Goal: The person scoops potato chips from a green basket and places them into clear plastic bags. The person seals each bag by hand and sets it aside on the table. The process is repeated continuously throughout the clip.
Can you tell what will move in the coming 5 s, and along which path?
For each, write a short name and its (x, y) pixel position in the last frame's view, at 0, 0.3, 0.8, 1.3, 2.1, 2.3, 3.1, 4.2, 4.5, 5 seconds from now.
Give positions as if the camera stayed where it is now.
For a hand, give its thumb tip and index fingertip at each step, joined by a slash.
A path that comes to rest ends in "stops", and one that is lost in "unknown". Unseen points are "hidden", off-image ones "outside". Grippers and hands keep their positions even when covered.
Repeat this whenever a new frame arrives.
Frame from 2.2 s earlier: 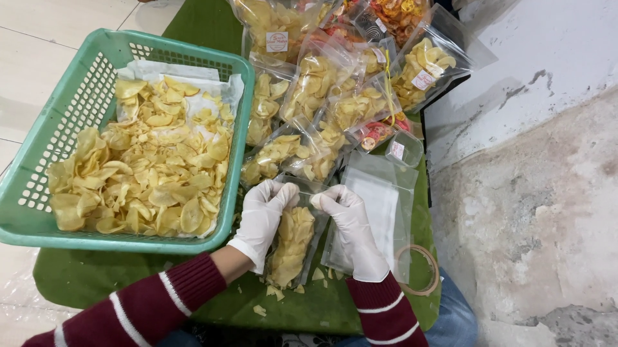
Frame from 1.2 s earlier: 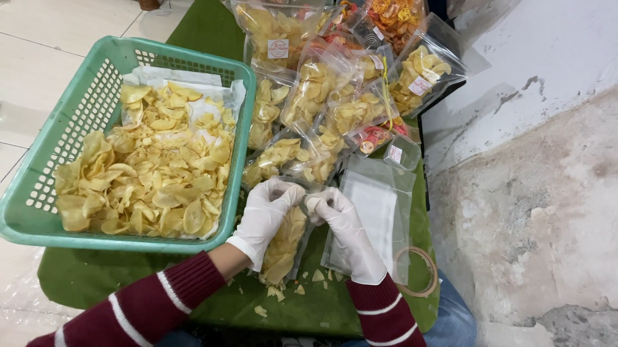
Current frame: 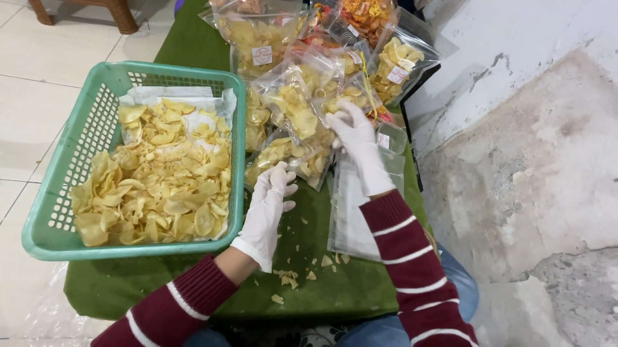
clear plastic zip bag: (362, 205) (362, 205) (362, 205) (356, 206) (327, 156) (323, 141) (299, 146) (321, 164) (322, 161) (341, 170)
left hand: (281, 168)/(285, 166) (285, 168)/(290, 168) (289, 169)/(292, 172) (292, 171)/(294, 176) (339, 106)/(322, 75) (333, 99)/(336, 99) (324, 106)/(328, 100) (336, 122)/(340, 112) (341, 123)/(342, 115) (373, 145)/(385, 113)
right hand: (326, 115)/(339, 102) (367, 173)/(370, 157) (360, 189)/(362, 159) (368, 179)/(377, 176) (368, 119)/(372, 117) (347, 129)/(349, 129) (345, 136)/(344, 141) (351, 154)/(350, 159) (345, 152)/(346, 155) (358, 172)/(360, 170)

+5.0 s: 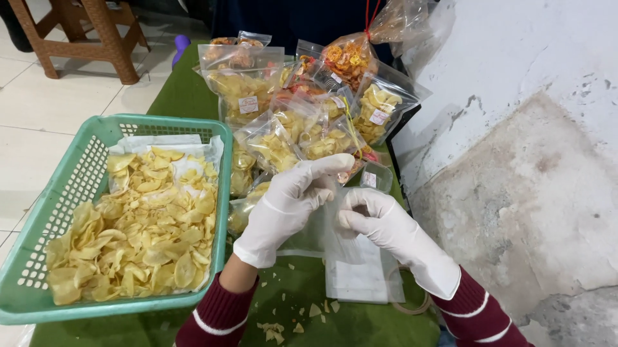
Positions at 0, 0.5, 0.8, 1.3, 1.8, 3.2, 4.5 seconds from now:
clear plastic zip bag: (309, 222) (319, 235) (306, 263) (296, 269) (295, 274) (280, 246) (294, 253)
left hand: (343, 194)/(352, 162) (344, 234)/(352, 213) (322, 234)/(312, 222) (318, 233)/(319, 229) (313, 235)/(317, 237) (335, 243)/(337, 232) (260, 167)/(300, 165)
right hand: (334, 218)/(337, 216) (353, 219)/(349, 219) (328, 227)/(329, 229) (330, 239)/(331, 240) (320, 225)/(328, 222) (316, 270)/(330, 266) (330, 189)/(335, 168)

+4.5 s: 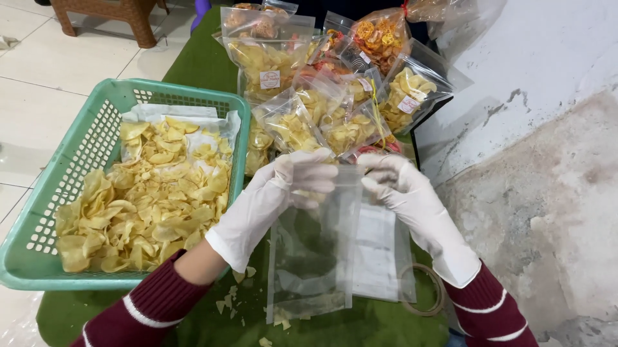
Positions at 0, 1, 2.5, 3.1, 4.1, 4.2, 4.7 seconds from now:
clear plastic zip bag: (314, 246) (310, 249) (307, 197) (322, 224) (310, 236) stops
left hand: (287, 150)/(329, 151) (296, 178)/(280, 135) (310, 197)/(292, 117) (324, 219)/(318, 138) (182, 218)/(197, 186) (180, 204)/(191, 185) (172, 220)/(187, 162)
right hand: (357, 179)/(364, 157) (327, 235)/(330, 228) (336, 251)/(318, 160) (327, 224)/(327, 165) (317, 241)/(305, 184) (316, 240)/(303, 182) (312, 243)/(301, 183)

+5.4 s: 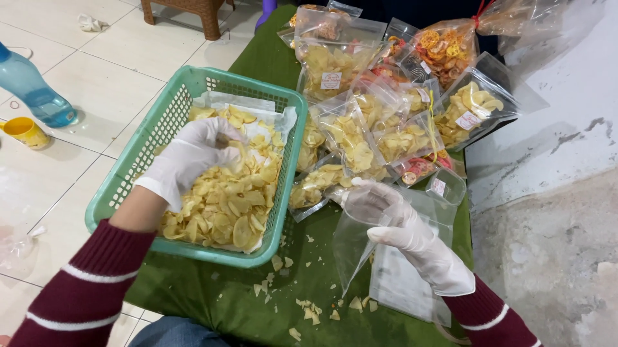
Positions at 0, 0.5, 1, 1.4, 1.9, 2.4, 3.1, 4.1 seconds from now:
clear plastic zip bag: (358, 236) (362, 236) (361, 242) (359, 239) (360, 239) (360, 236) (361, 238) (376, 243)
small handful of potato chips: (230, 154) (387, 184) (378, 208) (346, 265) (347, 264) (347, 261) (347, 262) (364, 261)
small handful of potato chips: hidden hidden hidden hidden hidden hidden (225, 117) (401, 194)
left hand: (247, 162)/(249, 141) (395, 187)/(402, 166) (381, 204)/(401, 188) (363, 161)/(375, 140) (247, 131)/(245, 126) (236, 151)/(239, 123) (228, 111)/(225, 104) (396, 215)/(405, 205)

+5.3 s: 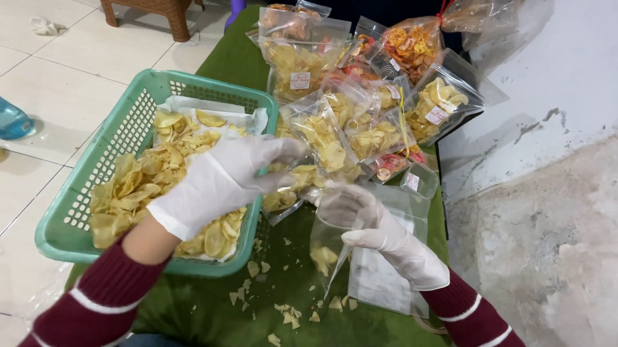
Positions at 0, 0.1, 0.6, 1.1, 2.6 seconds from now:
small handful of potato chips: hidden hidden (225, 200) (259, 158) (343, 220)
left hand: (290, 179)/(302, 152) (248, 189)/(254, 170) (218, 215)/(228, 194) (274, 160)/(269, 136) (351, 203)/(344, 205)
right hand: (344, 236)/(328, 185) (340, 241)/(337, 181) (337, 244)/(331, 183) (336, 247)/(334, 183) (332, 254)/(328, 195)

